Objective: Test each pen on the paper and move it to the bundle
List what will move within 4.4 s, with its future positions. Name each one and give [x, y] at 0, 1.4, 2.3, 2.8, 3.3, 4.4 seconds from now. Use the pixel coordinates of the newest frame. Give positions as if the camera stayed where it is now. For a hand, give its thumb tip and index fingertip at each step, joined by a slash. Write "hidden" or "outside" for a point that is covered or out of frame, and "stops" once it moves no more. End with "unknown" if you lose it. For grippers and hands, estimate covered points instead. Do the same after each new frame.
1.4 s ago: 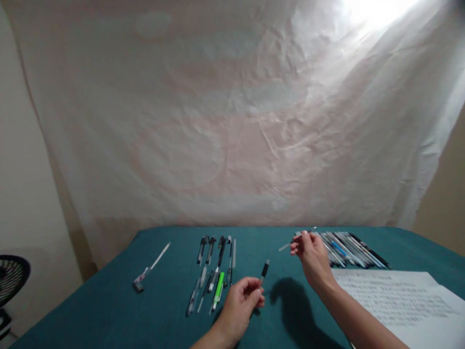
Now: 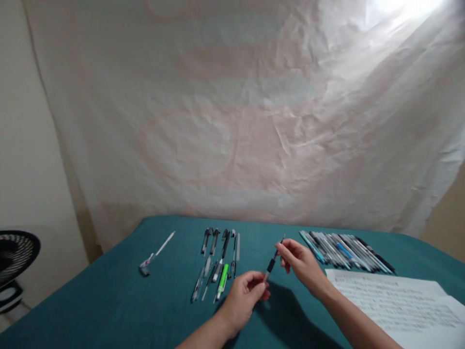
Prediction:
clear pen with black grip: [267, 274] [271, 284] [273, 281] [276, 284] [278, 286] [278, 288]
small pen tip cone: hidden hidden [295, 259] [289, 257] [290, 266] [294, 275]
left hand: [269, 284]/[270, 279] [274, 298]/[270, 293] [274, 294]/[271, 288] [276, 297]/[275, 290] stops
right hand: [282, 243]/[281, 249] [268, 290]/[265, 293] [300, 263]/[294, 260] [293, 260]/[290, 250] [293, 270]/[288, 261] [293, 277]/[295, 280]

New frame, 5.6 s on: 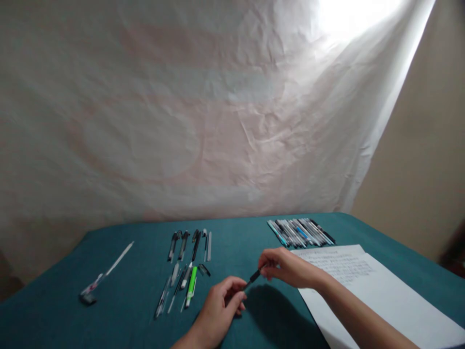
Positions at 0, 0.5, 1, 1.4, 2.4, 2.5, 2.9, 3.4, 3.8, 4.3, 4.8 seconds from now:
clear pen with black grip: [248, 284] [249, 284] [248, 288] [295, 261] [392, 273] [391, 274] [387, 273] [388, 274] [389, 274] [390, 286] [304, 290]
small pen tip cone: hidden hidden hidden hidden [360, 279] [359, 280] [357, 279] [358, 280] [360, 280] [352, 275] [274, 271]
left hand: [247, 293]/[250, 289] [246, 292]/[250, 290] [247, 294]/[251, 291] [251, 299]/[252, 271] outside/[327, 311] outside/[327, 311] outside/[327, 311] outside/[326, 311] outside/[327, 311] [279, 311]/[277, 294] [199, 273]/[210, 268]
right hand: [263, 272]/[261, 273] [264, 272]/[267, 281] [259, 285]/[264, 283] [297, 264]/[297, 265] [363, 274]/[366, 282] [363, 275]/[365, 282] [362, 274]/[364, 281] [362, 275]/[364, 283] [363, 274]/[367, 282] [356, 281]/[355, 279] [282, 281]/[275, 276]

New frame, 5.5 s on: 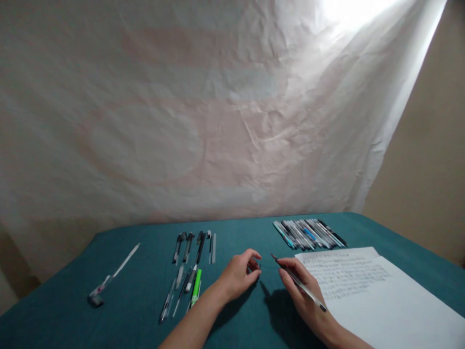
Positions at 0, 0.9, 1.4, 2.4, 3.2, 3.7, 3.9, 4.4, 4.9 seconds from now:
clear pen with black grip: [300, 284] [293, 275] [290, 272] [267, 264] [276, 236] stops
dark pen cap with clip: [254, 268] [264, 276] [261, 274] [246, 257] [271, 227] stops
frosted clear pen barrel: [214, 248] [214, 248] [214, 248] [214, 248] [214, 248] [214, 248] [219, 248] [233, 249] [248, 250]
left hand: [259, 273]/[263, 263] [267, 281]/[273, 269] [267, 277]/[272, 278] [249, 261]/[249, 256] [247, 266]/[250, 262] [232, 244]/[234, 246] [209, 236]/[212, 236] [221, 243]/[221, 240] [235, 251]/[234, 247]
right hand: [282, 272]/[279, 265] [282, 270]/[281, 281] [278, 269]/[277, 279] [284, 267]/[286, 272] [285, 239]/[288, 244] [249, 248]/[249, 245] [222, 256]/[219, 252] [216, 258]/[211, 256] [250, 265]/[245, 270]

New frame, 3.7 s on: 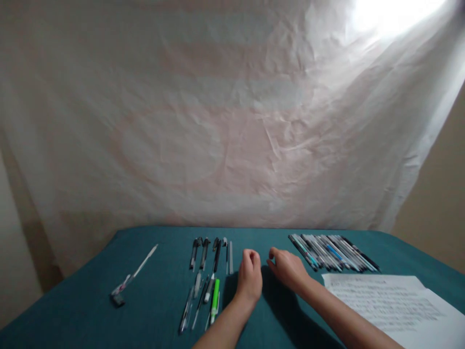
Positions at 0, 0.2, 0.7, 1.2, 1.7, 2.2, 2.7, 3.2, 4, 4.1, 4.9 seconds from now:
frosted clear pen barrel: [231, 257] [237, 258] [252, 260] [268, 262] [276, 266] [281, 268] [273, 265] [265, 265] [249, 259] stops
black ink refill: [227, 259] hidden hidden hidden [272, 265] [282, 264] [274, 260] [262, 260] [289, 257] [291, 255] [289, 260]
left hand: [256, 255]/[258, 257] [232, 244]/[234, 243] [244, 253]/[243, 249] [258, 263]/[257, 258] [268, 275]/[270, 270] [268, 277]/[274, 273] [275, 265]/[281, 273] [262, 258]/[265, 261] [246, 256]/[250, 256] stops
right hand: [271, 260]/[271, 258] [244, 266]/[240, 262] [237, 268]/[231, 265] [275, 280]/[268, 285] [290, 275]/[280, 272] [299, 274]/[295, 280] [289, 273]/[281, 273] [282, 277]/[279, 278] [312, 259]/[314, 270] [313, 258]/[315, 268] [311, 260]/[317, 272]

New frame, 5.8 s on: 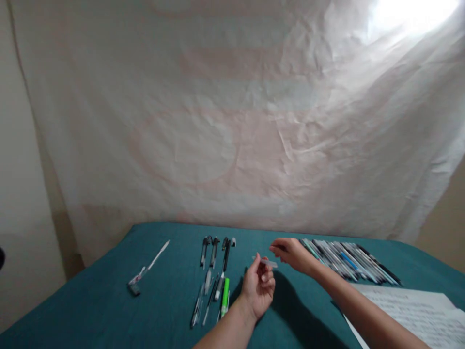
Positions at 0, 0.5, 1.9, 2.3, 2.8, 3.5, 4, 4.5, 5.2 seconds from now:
frosted clear pen barrel: [265, 262] [272, 262] [281, 267] [285, 269] [290, 273] stops
small pen tip cone: [233, 243] [233, 244] hidden [322, 281] [318, 284] stops
left hand: [259, 255]/[267, 260] [265, 259]/[271, 258] [277, 262]/[284, 264] [281, 264]/[289, 267] [286, 267]/[294, 272] stops
right hand: [271, 247]/[272, 255] [236, 246]/[232, 242] [327, 338]/[310, 334] [328, 288]/[321, 280] [322, 288]/[317, 281] [327, 290]/[320, 285] [326, 293]/[319, 288] [327, 291]/[316, 285] [326, 292]/[314, 285]

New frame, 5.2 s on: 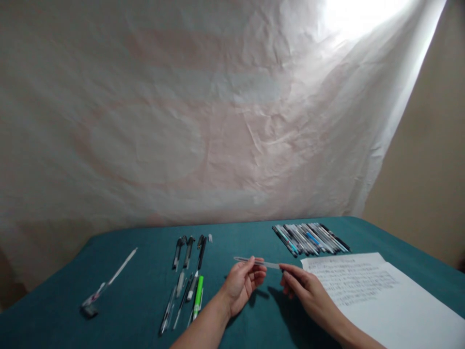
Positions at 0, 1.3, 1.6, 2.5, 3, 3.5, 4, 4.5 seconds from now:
small pen tip cone: [281, 269] [281, 270] [281, 270] [284, 269] [285, 273] [286, 276] [288, 280] hidden
left hand: [254, 258]/[261, 262] [256, 259]/[263, 262] [260, 261]/[268, 265] [259, 258]/[265, 261] [262, 259]/[267, 262] [263, 261]/[270, 266] stops
right hand: [286, 274]/[278, 269] [283, 273]/[280, 270] [285, 271]/[286, 288] [287, 273]/[285, 271] [289, 271]/[286, 280] [289, 276]/[290, 292] stops

